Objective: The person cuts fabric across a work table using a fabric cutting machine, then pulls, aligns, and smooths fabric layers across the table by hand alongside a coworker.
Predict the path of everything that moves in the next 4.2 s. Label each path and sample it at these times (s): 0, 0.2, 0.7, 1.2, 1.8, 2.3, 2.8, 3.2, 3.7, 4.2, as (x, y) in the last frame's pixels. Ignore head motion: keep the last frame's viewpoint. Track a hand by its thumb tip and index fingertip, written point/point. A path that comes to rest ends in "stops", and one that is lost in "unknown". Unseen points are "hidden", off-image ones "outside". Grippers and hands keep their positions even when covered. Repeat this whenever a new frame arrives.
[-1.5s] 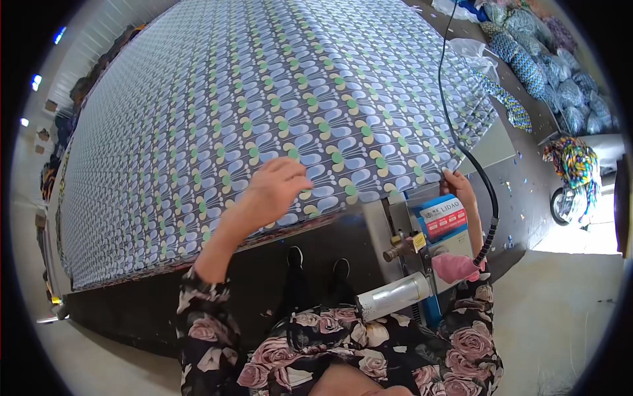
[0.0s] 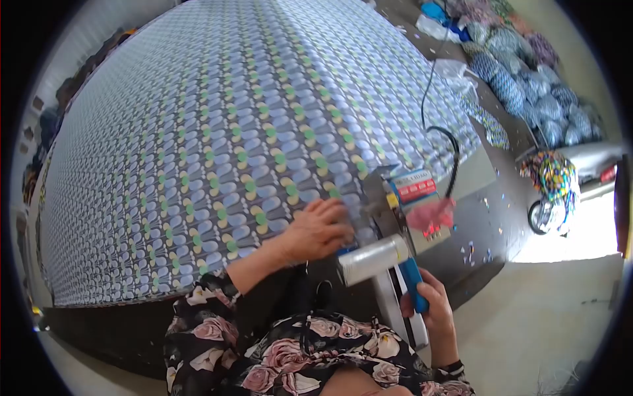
fabric cutting machine with blue handle: (404, 226) (337, 104) outside outside outside outside (333, 314) (343, 340) hidden hidden
blue and green patterned fabric: (257, 148) (229, 143) (375, 68) (381, 69) (375, 73) (376, 63) (347, 50) (302, 57) (234, 76) (101, 182)
long metal cutter guide rail: (398, 307) (398, 307) (398, 307) (398, 307) (330, 143) (200, 129) (200, 129) (200, 129) (200, 129) hidden
left hand: (340, 239)/(349, 230) (341, 240)/(349, 228) (338, 240)/(344, 230) (340, 243)/(350, 232) (362, 267)/(371, 253) (298, 154)/(320, 134) (363, 330)/(377, 324) (369, 350)/(382, 346) (248, 168)/(265, 165) (96, 268)/(98, 265)
right hand: (422, 285)/(409, 272) (383, 161)/(370, 169) (386, 120)/(404, 107) (401, 199)/(401, 205) (409, 193)/(410, 196) (430, 173)/(430, 177) (447, 170)/(445, 171) (413, 185)/(400, 184) (372, 207)/(375, 205) (174, 230)/(183, 223)

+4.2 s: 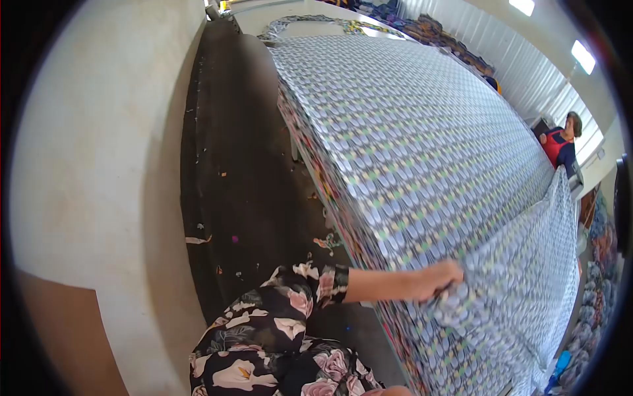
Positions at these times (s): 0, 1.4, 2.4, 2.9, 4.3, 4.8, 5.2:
blue and green patterned fabric: (519, 277) (321, 36) (315, 15) (311, 15) (301, 29) (297, 35) (294, 46)
left hand: (459, 281)/(461, 282) (269, 55)/(275, 55) (263, 29)/(270, 27) (265, 44)/(269, 39) (270, 28)/(274, 31) (267, 32)/(270, 33) (263, 40)/(266, 41)
right hand: (480, 364)/(479, 364) (284, 56)/(281, 49) (286, 31)/(287, 28) (281, 33)/(282, 29) (290, 38)/(296, 36) (308, 54)/(315, 60) (299, 81)/(304, 86)

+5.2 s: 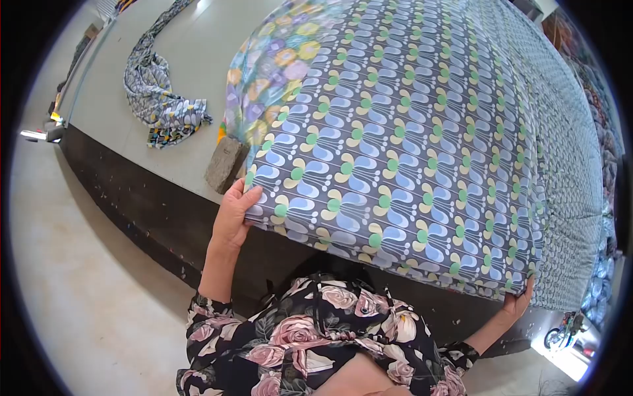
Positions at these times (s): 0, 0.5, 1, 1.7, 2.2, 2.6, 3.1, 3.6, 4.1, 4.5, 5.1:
gray stone block weight: (226, 164) (226, 164) (226, 164) (224, 152) (242, 164) (353, 208) (349, 216) stops
blue and green patterned fabric: (396, 148) (390, 137) (380, 124) (396, 136) (409, 141) (446, 119) (465, 100) (454, 92) (450, 116) (490, 187) (540, 180)
left hand: (259, 190)/(260, 177) (262, 193)/(260, 183) (252, 200)/(240, 185) (223, 165)/(210, 143) (240, 171)/(231, 143) (356, 250)/(346, 201) (321, 40)/(311, 37) (330, 33)/(323, 32) (361, 39)/(360, 32) (455, 262)/(460, 258) (505, 301)/(512, 287)
right hand: (531, 276)/(528, 268) (516, 282)/(518, 278) (522, 280)/(523, 278) (521, 278)/(520, 281) (519, 279)/(518, 283) (517, 280)/(515, 284) (516, 280)/(514, 283) (516, 276)/(509, 284) (515, 278)/(514, 278) (519, 279)/(517, 283) (527, 276)/(529, 261)

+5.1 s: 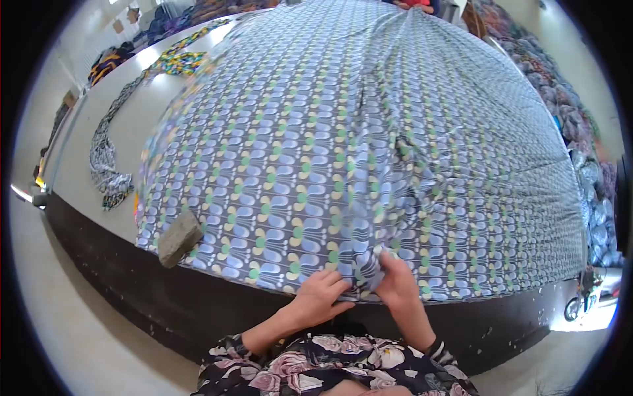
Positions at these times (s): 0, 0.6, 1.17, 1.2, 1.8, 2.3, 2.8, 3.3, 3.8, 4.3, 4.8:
blue and green patterned fabric: (346, 158) (401, 168) (446, 207) (449, 205) (483, 193) (503, 206) (505, 187) (544, 204) (548, 222) (550, 215) (564, 220)
left hand: (351, 304)/(351, 287) (343, 302)/(345, 295) (343, 285)/(345, 288) (353, 282)/(354, 285) (518, 294)/(519, 284) (514, 292)/(516, 290) (539, 271)/(538, 272) (569, 277)/(570, 271) (567, 276)/(568, 272) (582, 268)/(582, 264) (577, 271)/(578, 268)
right hand: (378, 271)/(377, 253) (556, 264)/(556, 253) (521, 284)/(521, 281) (520, 285)/(520, 281) (559, 219)/(553, 213) (578, 266)/(576, 264) (570, 271)/(571, 274) (583, 247)/(582, 245) (585, 261)/(585, 258) (581, 265)/(582, 263) (574, 304)/(572, 301)

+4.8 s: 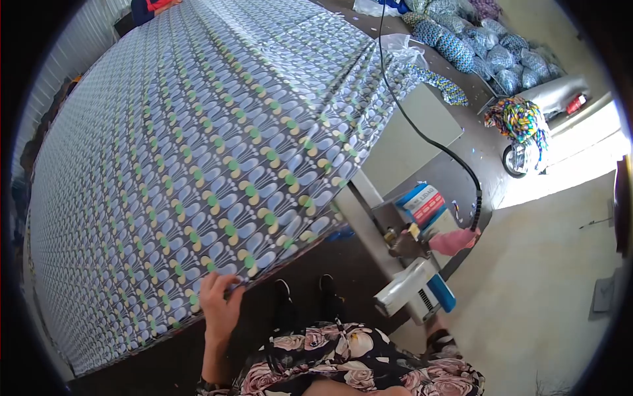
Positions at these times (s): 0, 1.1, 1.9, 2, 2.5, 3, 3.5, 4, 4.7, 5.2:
fabric cutting machine with blue handle: (417, 243) (417, 243) (417, 243) (417, 243) (417, 243) (431, 238) (299, 75) outside stops
blue and green patterned fabric: (218, 158) (224, 159) (234, 152) (232, 154) (247, 144) (229, 141) (180, 143) (329, 55) (328, 41) (325, 51)
long metal cutter guide rail: (362, 210) (362, 210) (362, 210) (362, 210) (362, 210) (362, 210) (362, 210) (362, 210) (362, 210) (259, 115)
left hand: (239, 288)/(233, 282) (238, 293)/(229, 291) (336, 216)/(342, 208) (336, 219)/(342, 208) (340, 220)/(343, 210) (336, 222)/(341, 211) (337, 222)/(337, 208) (334, 223)/(335, 210) (338, 226)/(339, 210) (345, 277)/(351, 271)
right hand: (427, 267)/(418, 259) (416, 161)/(416, 161) (400, 174)/(400, 174) (401, 170)/(399, 170) (448, 265)/(436, 270) (449, 293)/(432, 274) (337, 113)/(330, 122) (371, 122)/(390, 110) (370, 164)/(370, 167) (370, 165)/(370, 168)

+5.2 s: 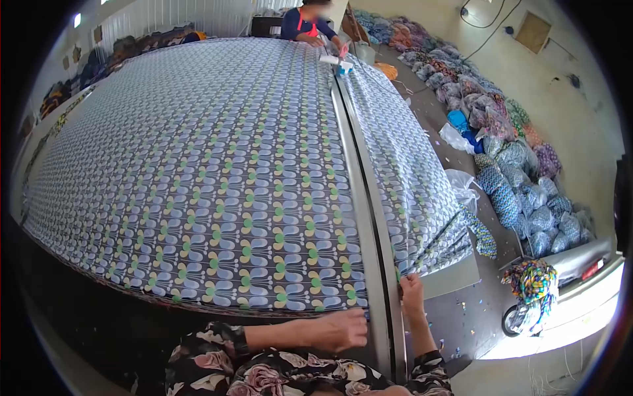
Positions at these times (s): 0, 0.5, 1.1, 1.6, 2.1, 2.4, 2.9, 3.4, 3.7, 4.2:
fabric cutting machine with blue handle: (338, 62) (387, 199) (420, 360) (412, 347) (412, 347) hidden hidden hidden hidden hidden
blue and green patterned fabric: (415, 178) (411, 153) (423, 180) (410, 177) (278, 168) (213, 188) (153, 154) (51, 179) (52, 170) (40, 163)
long metal cutter guide rail: (368, 208) (387, 250) (387, 250) (387, 250) (387, 250) hidden hidden hidden hidden hidden
left hand: (351, 344)/(357, 342) (365, 238)/(380, 223) outside (396, 261)/(400, 262) (156, 225)/(165, 219) (148, 267)/(159, 264) (71, 242)/(74, 243) (31, 240)/(32, 235) (27, 249)/(28, 247) unknown
right hand: (402, 277)/(400, 279) (442, 261)/(441, 262) (442, 268)/(441, 272) (400, 283)/(398, 287) (508, 288)/(508, 284) (231, 297)/(214, 258) (214, 179)/(221, 167) (29, 222)/(28, 218) (36, 218)/(34, 216) unknown

